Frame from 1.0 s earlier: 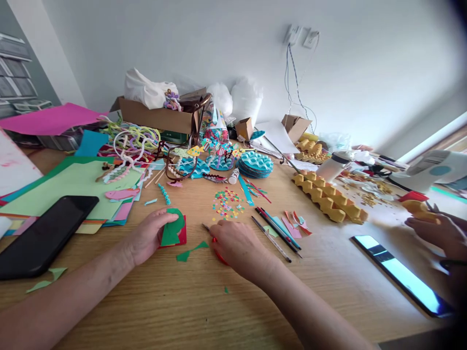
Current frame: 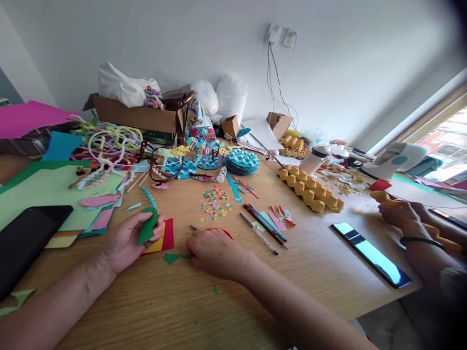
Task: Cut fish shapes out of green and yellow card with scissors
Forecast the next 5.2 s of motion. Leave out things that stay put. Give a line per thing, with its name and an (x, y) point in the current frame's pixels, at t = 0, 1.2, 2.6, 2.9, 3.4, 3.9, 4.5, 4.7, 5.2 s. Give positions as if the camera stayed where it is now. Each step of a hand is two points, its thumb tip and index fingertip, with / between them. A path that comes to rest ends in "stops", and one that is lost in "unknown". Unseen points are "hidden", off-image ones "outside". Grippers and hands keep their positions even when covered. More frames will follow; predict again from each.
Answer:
red-handled scissors: (223, 233) (223, 233) (215, 198) (200, 208) (202, 215) (184, 241) (184, 243) (185, 243) (189, 241)
green card with fish outline: (148, 226) (164, 234) (187, 205) (168, 213) (155, 216) (140, 217) (144, 218) (142, 217) (138, 210)
green card offcut: (176, 258) hidden (273, 219) stops
left hand: (157, 218)/(158, 218) (173, 228)/(173, 225) (185, 224)/(185, 222) (184, 216)/(179, 227) (174, 216)/(173, 228) (163, 210)/(165, 214) (168, 213)/(168, 219) (165, 213)/(167, 216) (164, 207)/(167, 211)
right hand: (194, 255)/(194, 252) (227, 239)/(225, 245) (201, 202)/(211, 200) (183, 210)/(196, 207) (186, 209)/(193, 217) (168, 236)/(178, 250) (165, 234)/(179, 249) (164, 237)/(180, 250) (171, 240)/(184, 251)

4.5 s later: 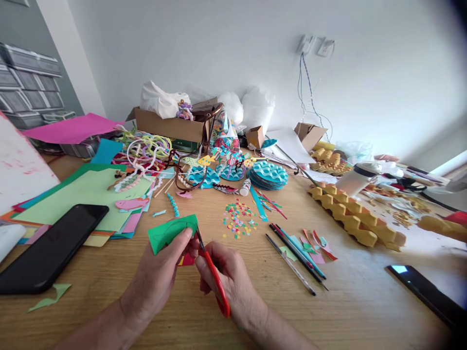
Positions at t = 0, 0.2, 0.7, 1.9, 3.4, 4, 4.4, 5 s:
green card with fish outline: (171, 231) (170, 230) (168, 223) (170, 223) (171, 222) (179, 223) (176, 237) (178, 245)
left hand: (195, 229)/(194, 235) (193, 229)/(194, 232) (192, 222)/(194, 226) (191, 225)/(193, 230) (190, 225)/(193, 230) (182, 219)/(185, 211) (185, 238)/(190, 233) (194, 233)/(192, 239)
right hand: (192, 253)/(203, 271) (190, 256)/(204, 272) (196, 258)/(208, 273) (198, 259)/(211, 273) (200, 260)/(213, 273) (205, 257)/(218, 269) (206, 261)/(219, 271) (199, 266)/(215, 270)

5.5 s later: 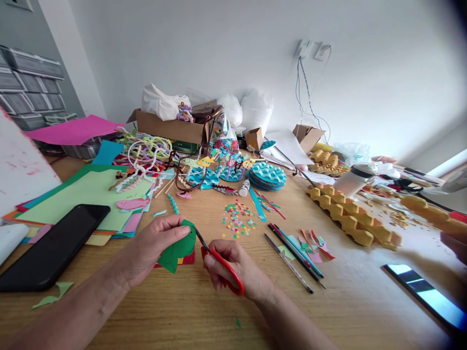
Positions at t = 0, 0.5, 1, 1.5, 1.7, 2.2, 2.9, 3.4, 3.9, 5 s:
right hand: (198, 260)/(213, 272) (202, 256)/(212, 273) (201, 255)/(211, 273) (201, 253)/(208, 270) (201, 254)/(208, 271) (198, 254)/(208, 270) (198, 255)/(205, 269) (197, 255)/(205, 269) (197, 254)/(204, 267) (206, 261)/(218, 272)

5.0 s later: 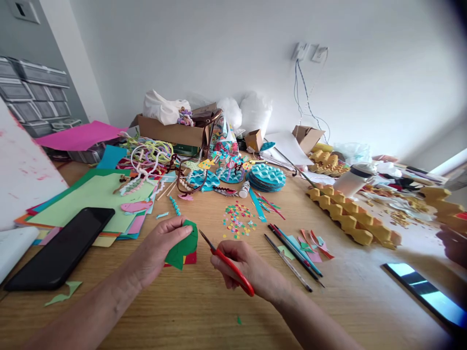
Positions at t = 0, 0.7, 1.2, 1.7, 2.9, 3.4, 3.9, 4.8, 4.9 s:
red-handled scissors: (225, 261) (233, 299) (233, 299) (233, 299) (233, 299) (233, 299) (233, 299) (237, 270) (237, 255)
green card with fish outline: (184, 244) (194, 249) (201, 218) (183, 226) (186, 227) stops
left hand: (196, 227)/(190, 236) (206, 248)/(202, 250) (187, 216)/(193, 212) (197, 230)/(190, 243) (196, 232)/(189, 247) (200, 232)/(193, 250) (201, 236)/(195, 246) (198, 233)/(190, 248) (198, 233)/(190, 249)
right hand: (206, 261)/(218, 271) (223, 244)/(220, 250) (216, 216)/(219, 225) (199, 233)/(202, 238) (205, 242)/(202, 247) (291, 237)/(287, 241) (319, 243)/(313, 251) (246, 282)/(241, 282) (245, 268)/(240, 265)

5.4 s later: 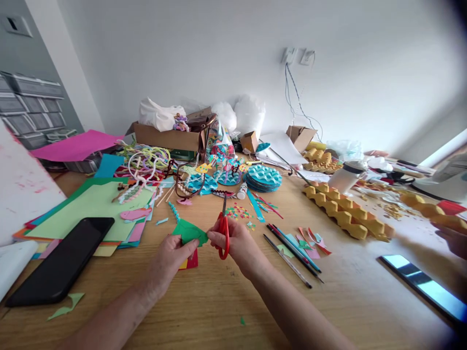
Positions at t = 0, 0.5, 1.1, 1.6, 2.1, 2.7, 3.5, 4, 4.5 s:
red-handled scissors: (223, 229) (223, 231) (212, 257) (208, 268) stops
green card with fish outline: (190, 232) (192, 230) (170, 222) (174, 225) stops
left hand: (202, 241)/(194, 253) (197, 236)/(196, 248) (187, 227)/(183, 235) (191, 229)/(189, 234) (192, 230)/(192, 237) (192, 231)/(191, 239) (192, 232)/(192, 240) (192, 231)/(192, 239) (191, 230)/(191, 234)
right hand: (205, 234)/(213, 233) (207, 236)/(215, 235) (197, 250)/(206, 270) (190, 260)/(201, 280) (192, 256)/(200, 279) stops

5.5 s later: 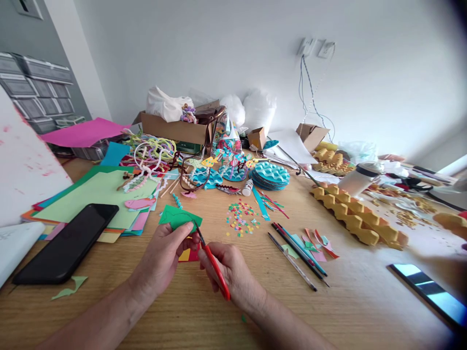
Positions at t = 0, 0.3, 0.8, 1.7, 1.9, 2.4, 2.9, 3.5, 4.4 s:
left hand: (197, 225)/(197, 230) (197, 223)/(196, 229) (196, 222)/(196, 230) (195, 224)/(195, 231) (196, 225)/(196, 232) (197, 225)/(196, 233) (195, 225)/(196, 232) (194, 224)/(194, 232) (192, 221)/(186, 235)

